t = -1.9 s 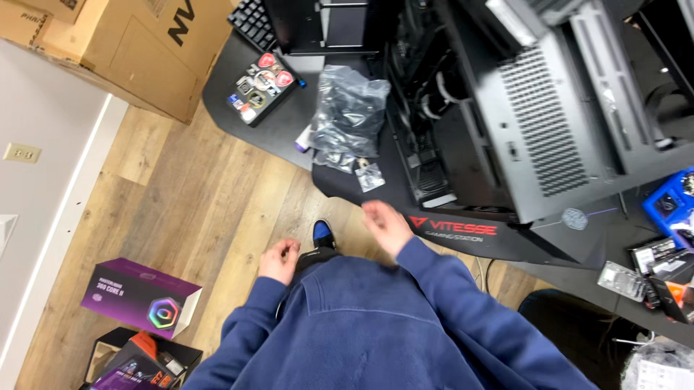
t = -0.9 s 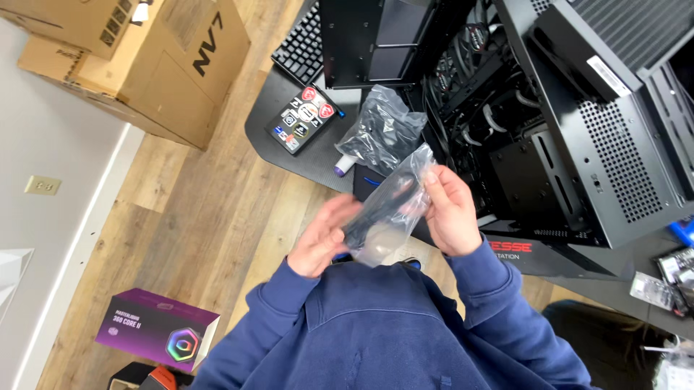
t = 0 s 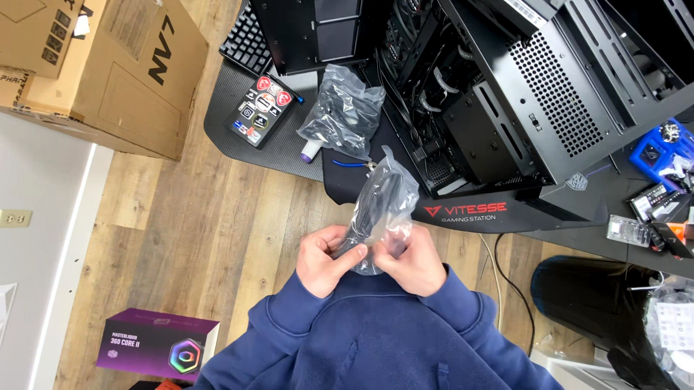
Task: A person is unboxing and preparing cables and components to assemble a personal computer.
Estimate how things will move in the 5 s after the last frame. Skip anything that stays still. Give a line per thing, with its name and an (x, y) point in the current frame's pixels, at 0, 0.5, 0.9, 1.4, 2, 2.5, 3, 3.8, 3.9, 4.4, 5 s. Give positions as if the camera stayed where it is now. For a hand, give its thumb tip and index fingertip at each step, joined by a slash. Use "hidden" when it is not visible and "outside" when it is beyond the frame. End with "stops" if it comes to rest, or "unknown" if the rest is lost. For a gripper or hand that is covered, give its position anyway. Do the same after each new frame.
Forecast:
small clear plastic cable bag: (382, 208) (380, 230) (376, 245) (399, 232) (379, 224) (371, 234) (379, 201) (374, 221) (373, 203) (353, 69) (363, 101)
black braided power cable: (371, 214) (377, 235) (372, 247) (394, 235) (371, 234) (363, 238) (370, 223) (380, 218) (401, 226) (405, 252) (422, 242)
left hand: (371, 248)/(360, 245) (368, 269)/(361, 255) (364, 276)/(360, 260) (383, 265)/(373, 248) (334, 250)/(334, 246) (341, 243)/(347, 235) (355, 231)/(358, 217) (363, 231)/(367, 215) (348, 218)/(353, 206) (336, 111)/(326, 82) (443, 264)/(455, 247)
right hand: (373, 243)/(386, 254) (399, 258)/(397, 253) (412, 267)/(408, 264) (390, 254)/(395, 258) (411, 268)/(406, 261) (397, 265)/(397, 250) (364, 246)/(377, 247) (389, 225)/(382, 230) (404, 225)/(391, 232) (425, 280)/(437, 284) (466, 262)/(470, 242)

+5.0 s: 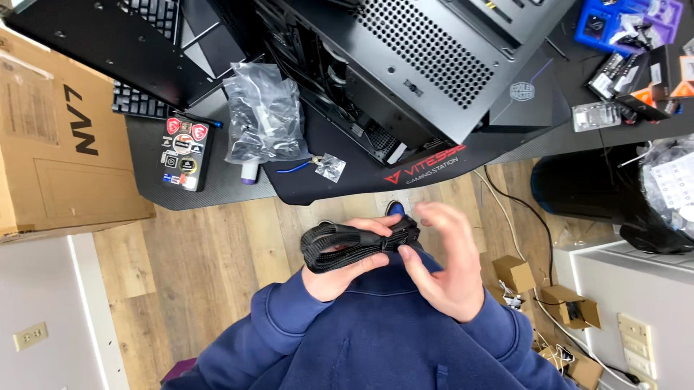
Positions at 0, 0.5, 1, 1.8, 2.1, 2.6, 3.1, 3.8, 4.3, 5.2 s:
black braided power cable: (358, 244) (392, 247) (398, 252) (393, 267) (397, 262) (393, 264) (395, 252) (392, 262) (393, 271) (513, 261)
thin black twist tie: (388, 243) hidden hidden (409, 236) (419, 234) (419, 240) (413, 242) (412, 226) (434, 208) hidden
left hand: (385, 258)/(392, 235) (422, 282)/(422, 254) (413, 261)/(399, 247) (384, 244)/(395, 239) (393, 240)/(402, 235) (390, 246)/(397, 234) (381, 231)/(394, 224) (389, 238)/(395, 232) (412, 256)/(398, 239) (531, 258)/(529, 233)
right hand: (403, 249)/(402, 226) (429, 269)/(425, 256) (424, 248)/(428, 245) (421, 254)/(419, 238) (432, 245)/(429, 235) (433, 220)/(424, 225) (416, 249)/(420, 251) (416, 216)/(424, 232) (449, 197)/(443, 210) (598, 251)/(586, 255)

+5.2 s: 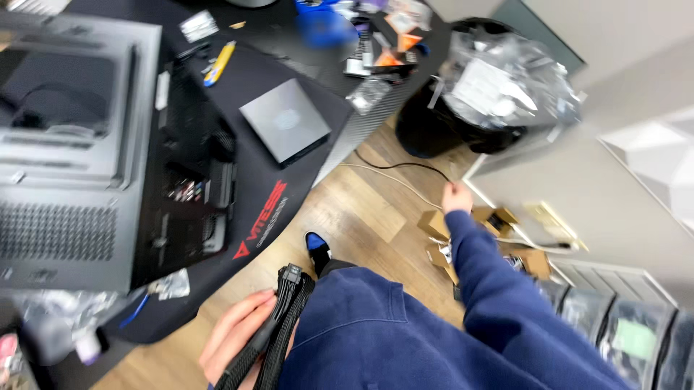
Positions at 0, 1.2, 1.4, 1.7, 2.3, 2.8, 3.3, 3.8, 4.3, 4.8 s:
black braided power cable: (271, 330) (217, 364) (240, 341) (295, 341) (406, 259) (428, 222) (337, 215) (301, 231) stops
left hand: (294, 309)/(273, 294) (220, 357)/(220, 342) (205, 364)/(197, 358) (223, 358)/(224, 349) (381, 280)/(369, 277) (431, 220)/(422, 216) (342, 216)/(344, 215) (301, 187)/(296, 187) (294, 177)/(286, 176) (298, 182)/(287, 177)
right hand: (453, 182)/(450, 189) (274, 319)/(261, 310) (328, 309)/(318, 297) (363, 292)/(351, 288) (418, 235)/(406, 241) (435, 204)/(422, 209) (380, 147)/(365, 145) (268, 158)/(254, 156) (269, 161)/(273, 152) (271, 160)/(275, 151)

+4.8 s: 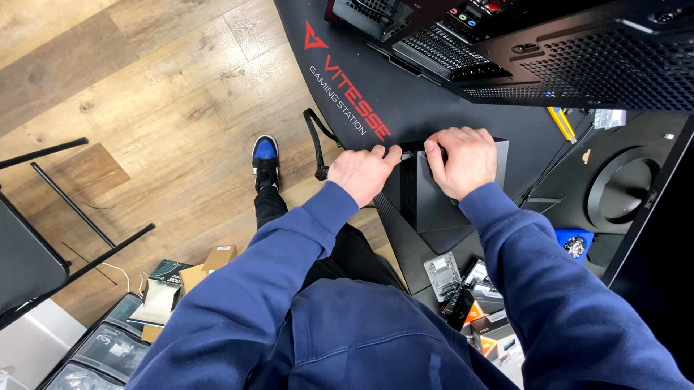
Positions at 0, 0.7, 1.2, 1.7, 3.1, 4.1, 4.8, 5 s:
black braided power cable: (316, 141) (316, 144) (320, 145) (325, 141) (328, 156) (348, 167) (356, 166) (350, 161)
left hand: (382, 165)/(393, 152) (380, 168)/(393, 154) (382, 165)/(392, 153) (390, 161)/(394, 159) (403, 180)/(403, 193) (413, 198)/(414, 210) (417, 195)/(418, 205) (418, 191)/(420, 200)
right hand: (428, 143)/(434, 150) (429, 142)/(435, 151) (428, 142)/(434, 151) (427, 146)/(432, 152) (487, 138)/(483, 137) (494, 138)/(479, 128) (500, 135)/(483, 129) (504, 135)/(487, 127)

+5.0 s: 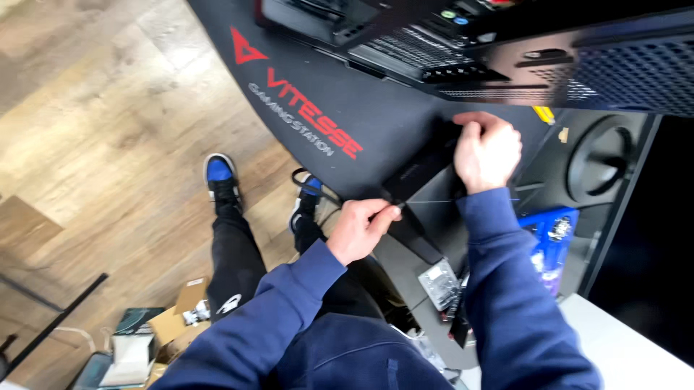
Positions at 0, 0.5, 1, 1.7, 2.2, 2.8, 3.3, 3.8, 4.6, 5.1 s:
small clear plastic cable bag: hidden hidden hidden hidden outside outside outside outside outside (289, 359)
black braided power cable: (312, 186) (316, 187) (315, 183) (335, 204) stops
Cooler Master power supply: (439, 195) (440, 194) (440, 191) (426, 184) (444, 181) (462, 208) stops
blue-handled cutters: hidden hidden hidden hidden outside outside outside outside outside (346, 191)
left hand: (397, 204)/(400, 215) (397, 204)/(401, 216) (395, 203)/(398, 214) (206, 290)/(203, 278) (13, 236)/(29, 230) outside outside outside outside (322, 175)/(346, 175)
right hand: (481, 126)/(459, 119) (477, 128)/(458, 119) (476, 127)/(457, 119) (470, 116)/(459, 116) (501, 155)/(517, 141) outside outside outside outside outside/(263, 386)

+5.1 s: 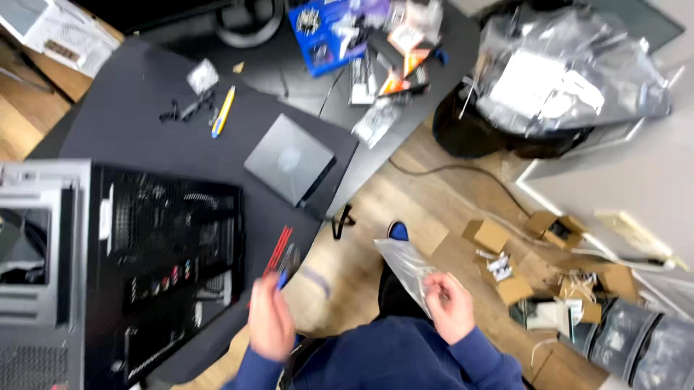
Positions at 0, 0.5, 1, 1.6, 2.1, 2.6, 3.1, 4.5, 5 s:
small clear plastic cable bag: (407, 271) (519, 267) (566, 87) hidden hidden hidden hidden hidden hidden
blue-handled cutters: (286, 269) (321, 110) (326, 98) stops
large clear bag of black cables: (111, 345) (111, 345) (111, 345) (111, 345) (111, 345) (113, 332) outside outside outside
left hand: (278, 286)/(279, 270) (306, 114)/(305, 116) (346, 196)/(353, 197) (282, 358)/(287, 350) outside outside outside outside outside
right hand: (435, 287)/(426, 285) (534, 290)/(530, 284) (572, 109)/(597, 94) (346, 281)/(342, 280) (175, 366)/(170, 348) (102, 349)/(101, 343) outside outside outside

